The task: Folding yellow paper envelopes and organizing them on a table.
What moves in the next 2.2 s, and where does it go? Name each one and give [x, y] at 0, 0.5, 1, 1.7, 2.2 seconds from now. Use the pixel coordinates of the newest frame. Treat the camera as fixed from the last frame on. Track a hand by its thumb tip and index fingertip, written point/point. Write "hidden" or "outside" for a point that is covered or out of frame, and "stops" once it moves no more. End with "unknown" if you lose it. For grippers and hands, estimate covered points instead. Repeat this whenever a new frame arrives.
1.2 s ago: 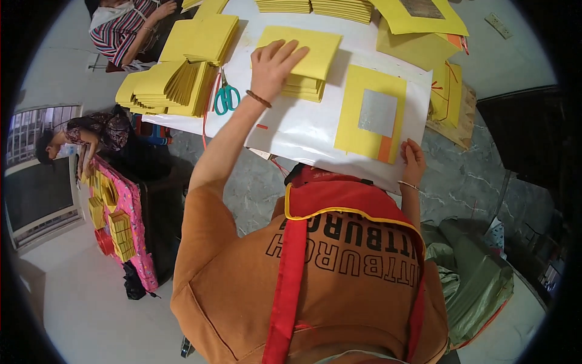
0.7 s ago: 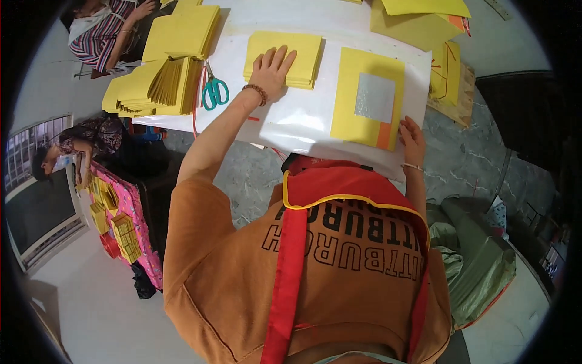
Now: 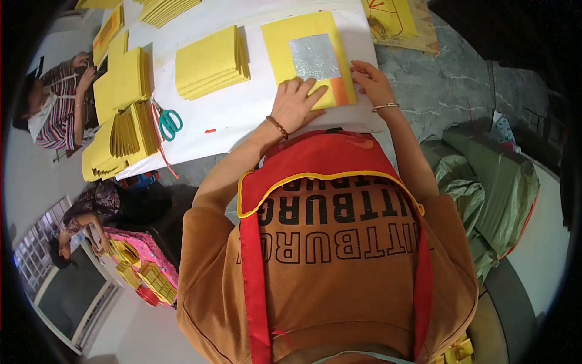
left hand: [321, 108]/[324, 86] [319, 91]/[317, 89] [317, 89]/[317, 89] [297, 105]/[301, 80] [282, 91]/[295, 80]
right hand: [358, 73]/[353, 65] [355, 64]/[346, 61] [354, 66]/[346, 61] [347, 85]/[345, 74] [344, 97]/[334, 71]

